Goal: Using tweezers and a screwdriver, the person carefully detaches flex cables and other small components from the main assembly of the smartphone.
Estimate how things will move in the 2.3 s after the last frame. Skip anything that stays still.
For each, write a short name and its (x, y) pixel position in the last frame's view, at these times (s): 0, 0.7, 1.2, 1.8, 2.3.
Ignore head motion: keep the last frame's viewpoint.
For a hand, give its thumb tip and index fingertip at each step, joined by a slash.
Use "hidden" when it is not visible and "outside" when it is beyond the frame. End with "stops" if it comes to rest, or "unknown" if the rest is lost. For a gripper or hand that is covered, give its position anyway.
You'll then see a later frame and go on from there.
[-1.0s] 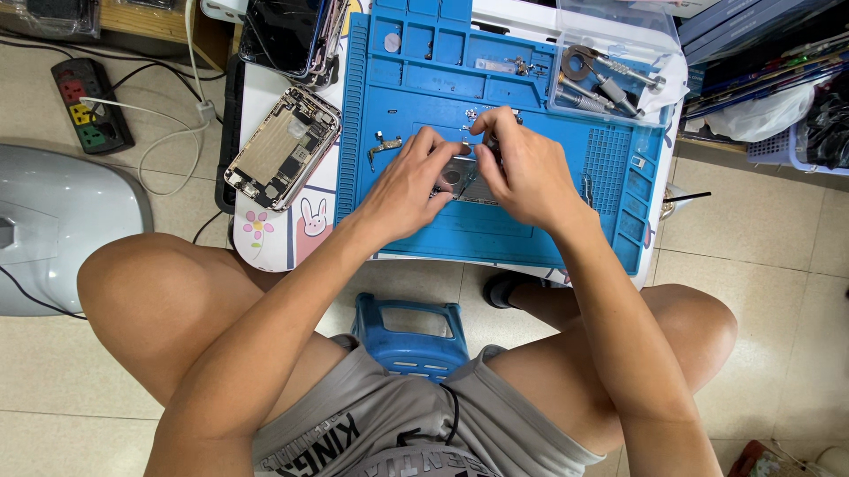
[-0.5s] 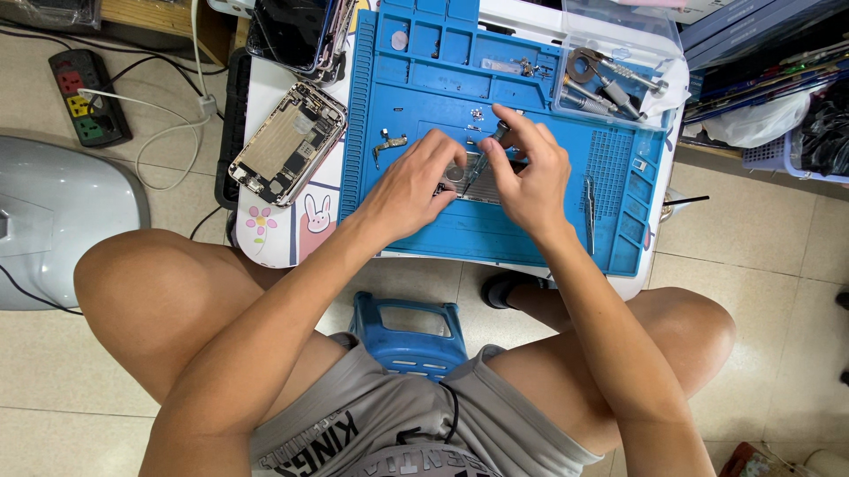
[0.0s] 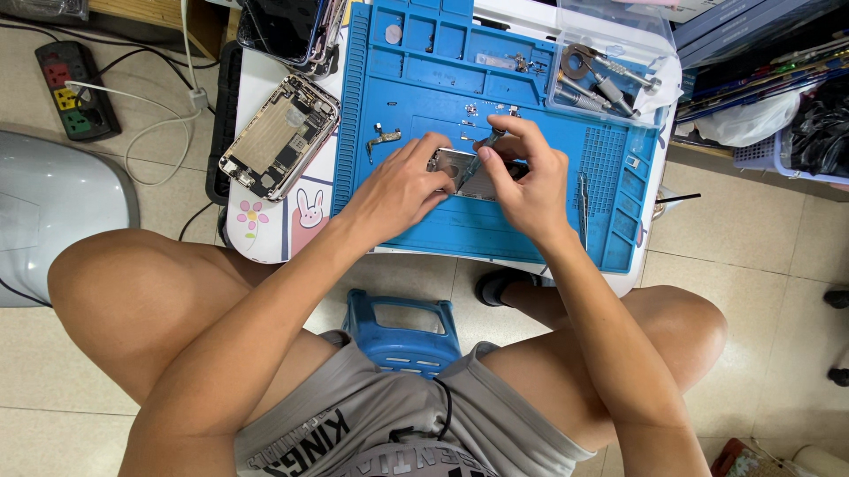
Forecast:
right hand: (484, 147)/(489, 121) (482, 158)/(485, 132) stops

